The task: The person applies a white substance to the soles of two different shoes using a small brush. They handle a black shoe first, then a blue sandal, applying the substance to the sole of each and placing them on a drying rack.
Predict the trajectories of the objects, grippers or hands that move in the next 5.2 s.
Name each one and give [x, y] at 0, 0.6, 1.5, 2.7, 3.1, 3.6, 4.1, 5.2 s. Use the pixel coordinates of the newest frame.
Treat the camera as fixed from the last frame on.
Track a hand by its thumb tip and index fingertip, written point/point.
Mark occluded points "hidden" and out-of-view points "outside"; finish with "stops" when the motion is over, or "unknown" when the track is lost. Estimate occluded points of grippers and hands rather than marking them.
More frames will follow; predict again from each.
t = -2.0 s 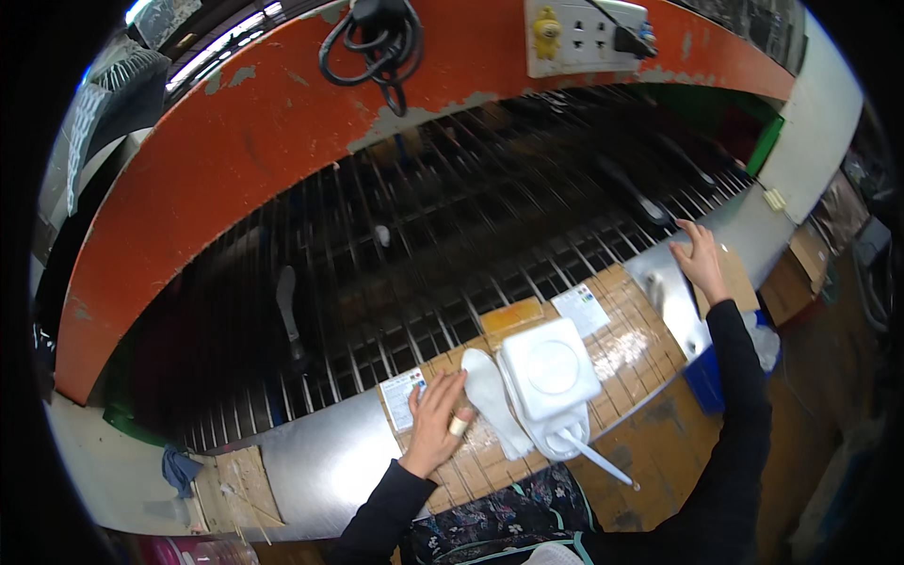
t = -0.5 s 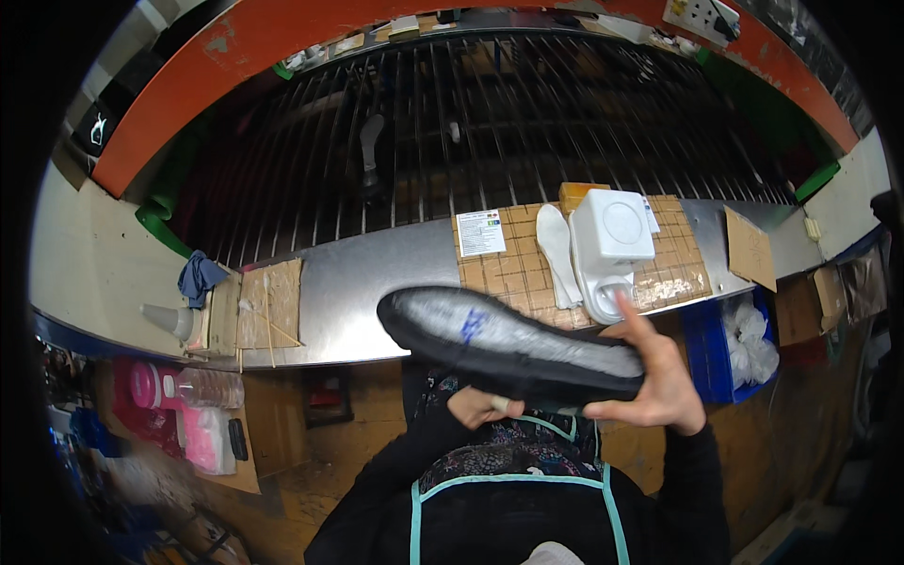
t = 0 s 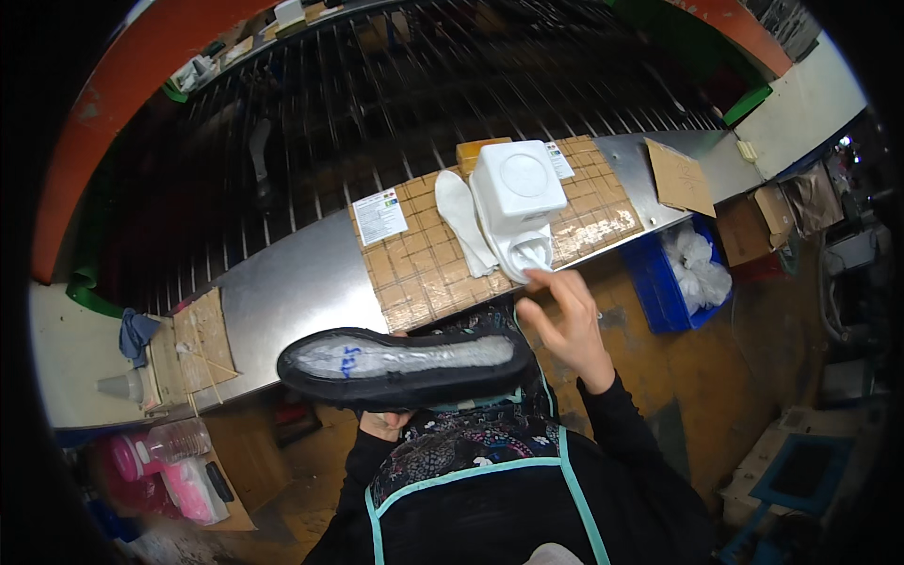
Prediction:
black shoe on a teal last: [403, 367] [242, 299] [278, 321] [391, 283] [388, 284] [386, 277] [374, 263] [349, 267]
small white glue brush: [537, 263] [563, 256] [555, 263] [425, 257] [388, 185] [396, 198] [415, 243] [417, 257]
left hand: [367, 393]/[389, 331] [261, 417]/[192, 318] [245, 318]/[215, 255] [380, 308]/[354, 271] [368, 318]/[333, 266] [365, 303]/[330, 251] [346, 282]/[315, 237] [360, 271]/[339, 279]
right hand: [522, 306]/[531, 272] [578, 264]/[576, 254] [571, 270]/[570, 265] [451, 266]/[443, 246] [422, 200]/[411, 178] [432, 201]/[421, 183] [446, 241]/[433, 226] [449, 258]/[440, 236]

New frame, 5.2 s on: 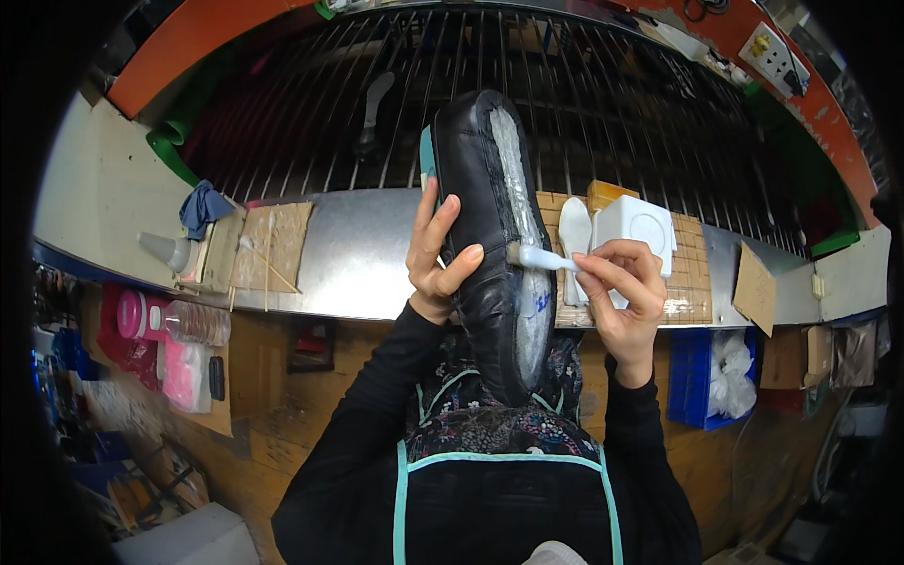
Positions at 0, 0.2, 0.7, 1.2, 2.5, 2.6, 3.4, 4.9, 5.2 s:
black shoe on a teal last: [493, 243] [494, 243] [508, 236] [503, 235] [524, 223] [527, 220] [529, 232] [526, 226] [533, 226]
small white glue brush: [554, 261] [554, 283] [582, 260] [564, 293] [588, 305] [592, 306] [595, 324] [594, 297] [601, 276]
left hand: [491, 249]/[479, 249] [496, 241]/[484, 239] [512, 230]/[490, 213] [506, 224]/[498, 204] [519, 213]/[506, 163] [522, 212]/[507, 160] [524, 221]/[513, 171] [513, 207]/[508, 158] [520, 210]/[517, 153]
right hand: [574, 274]/[579, 252] [575, 291]/[576, 272] [592, 286]/[595, 268] [581, 310]/[583, 292] [603, 316]/[605, 298] [606, 318]/[608, 298] [610, 314]/[610, 299] [606, 307]/[609, 287] [615, 282]/[616, 263]

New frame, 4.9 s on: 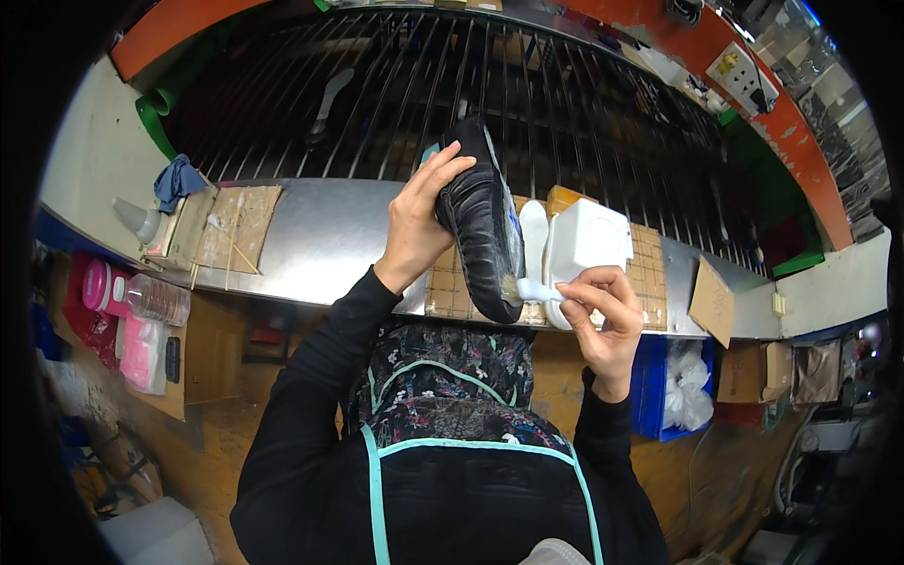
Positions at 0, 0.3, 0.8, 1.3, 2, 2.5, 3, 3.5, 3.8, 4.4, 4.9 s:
black shoe on a teal last: [483, 223] [490, 223] [480, 232] [480, 288] [442, 295] [389, 274] [425, 281] [485, 265] [472, 262] stops
small white glue brush: [545, 292] [552, 270] [520, 229] [505, 252] [596, 331] [589, 322] [581, 333] [517, 274] [507, 231] [509, 200] [510, 240]
left hand: [472, 206]/[472, 157] [478, 208]/[481, 152] [478, 286]/[479, 201] [474, 375]/[500, 314] [421, 358]/[438, 268] [333, 234]/[436, 234] [365, 234]/[429, 238] [452, 271]/[478, 237] [454, 290]/[463, 238] [451, 283]/[462, 228] [444, 239]/[472, 223]
right hand: [557, 303]/[560, 283] [566, 277]/[567, 258] [534, 237]/[536, 215] [521, 253]/[518, 233] [599, 336]/[603, 328] [599, 332]/[601, 328] [589, 338]/[590, 336] [536, 289]/[544, 270] [523, 253]/[529, 236] [525, 216]/[531, 201] [526, 254]/[531, 234]

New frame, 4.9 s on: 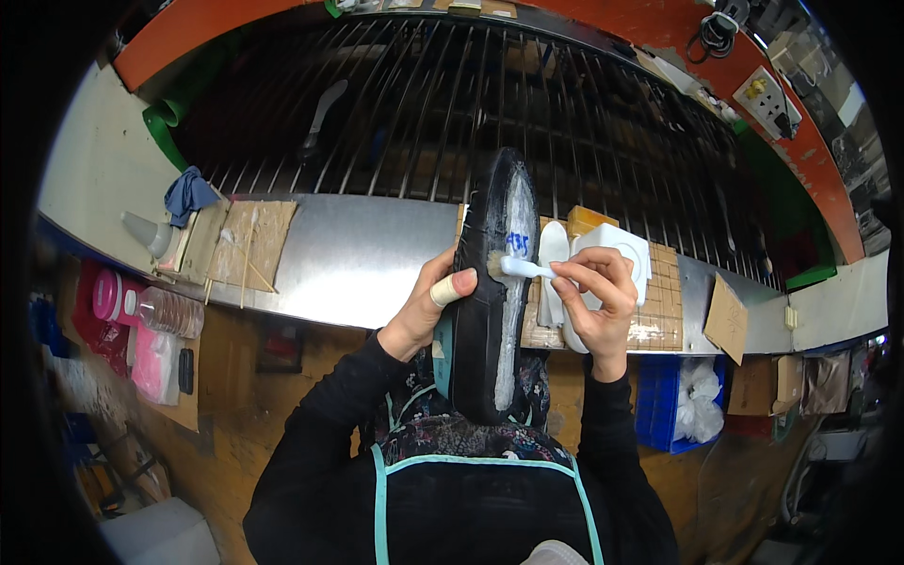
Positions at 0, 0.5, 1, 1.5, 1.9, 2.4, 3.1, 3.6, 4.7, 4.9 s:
black shoe on a teal last: [494, 287] [493, 295] [452, 296] [455, 293] [454, 283] [454, 273] [469, 299] [461, 346] [485, 389] [468, 365]
small white glue brush: [534, 270] [536, 261] [500, 319] [496, 278] [504, 312] [517, 345] [535, 345] [500, 361] [506, 366] [629, 317]
left hand: [469, 272]/[495, 249] [457, 260]/[492, 255] [421, 262]/[448, 254] [437, 273]/[450, 253] [436, 256]/[449, 237] [431, 231]/[451, 232] [451, 222]/[489, 244] [466, 292]/[509, 306] [488, 332]/[537, 377] [460, 305]/[520, 357]
right hand: [550, 284]/[555, 264] [549, 284]/[552, 267] [516, 327]/[517, 315] [513, 294]/[516, 279] [520, 322]/[521, 311] [531, 353]/[533, 339] [546, 350]/[550, 335] [514, 355]/[512, 339] [537, 349]/[529, 335] [631, 331]/[629, 319]

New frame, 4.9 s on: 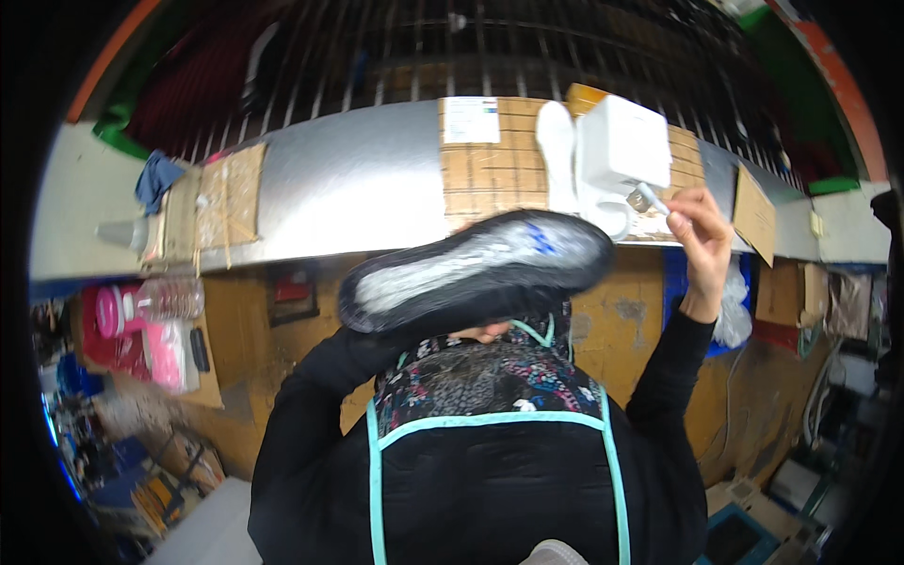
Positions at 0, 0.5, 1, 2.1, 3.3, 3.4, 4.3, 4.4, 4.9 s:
black shoe on a teal last: [473, 273] [427, 194] [468, 188] [460, 170] [465, 172] [472, 172] [449, 168] [449, 160] [420, 161]
small white glue brush: [655, 202] [631, 228] [634, 246] [534, 82] [550, 87] [572, 60] [522, 211] [488, 262] [534, 275]
left hand: [454, 205]/[534, 257] [364, 148]/[456, 164] [407, 137]/[487, 144] [378, 152]/[469, 122] [385, 158]/[466, 123] [391, 160]/[468, 125] [371, 141]/[456, 121] [375, 129]/[454, 114] [347, 134]/[424, 116]
right hand: [660, 219]/[656, 205] [644, 243]/[646, 239] [647, 254]/[640, 262] [568, 122]/[569, 100] [569, 130]/[581, 112] [578, 106]/[591, 90] [552, 225]/[559, 210] [526, 258]/[529, 243] [562, 273]/[569, 258]

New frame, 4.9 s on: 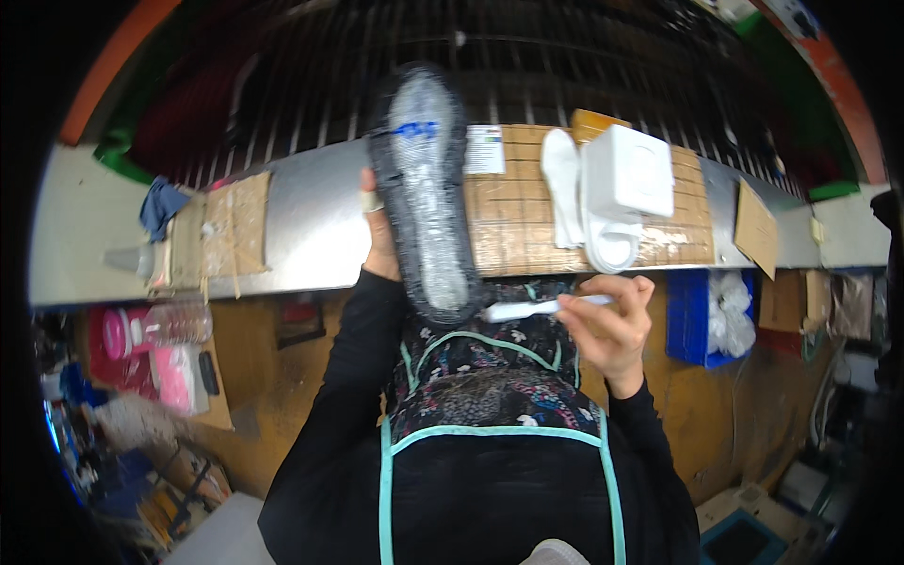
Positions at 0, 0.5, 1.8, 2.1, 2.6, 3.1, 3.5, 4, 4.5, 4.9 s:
black shoe on a teal last: [425, 195] [405, 195] [429, 197] [426, 192] [482, 131] [519, 137] [505, 158] [474, 208] [475, 211] [476, 221]
small white glue brush: [540, 308] [638, 261] [653, 279] stops
white sole-shaped filler pad: [562, 185] [562, 185] [576, 194] [570, 186] [560, 165] [574, 305] [540, 325] [488, 209] [491, 198] [485, 193]
left hand: [352, 169]/[427, 147] [348, 179]/[417, 161] [358, 185]/[426, 160] [360, 181]/[425, 159] [423, 91]/[517, 105] [473, 91]/[552, 113] [437, 121]/[514, 113] [410, 210]/[479, 158] [410, 228]/[469, 174] [414, 207]/[475, 173]
right hand: [566, 305]/[573, 291] [644, 264]/[653, 256] [572, 151]/[568, 144] [573, 155]/[567, 150] [563, 185]/[556, 178] [601, 337]/[597, 333] [563, 316]/[558, 306] [509, 136]/[515, 127] [502, 120]/[536, 96] [533, 196]/[551, 191]

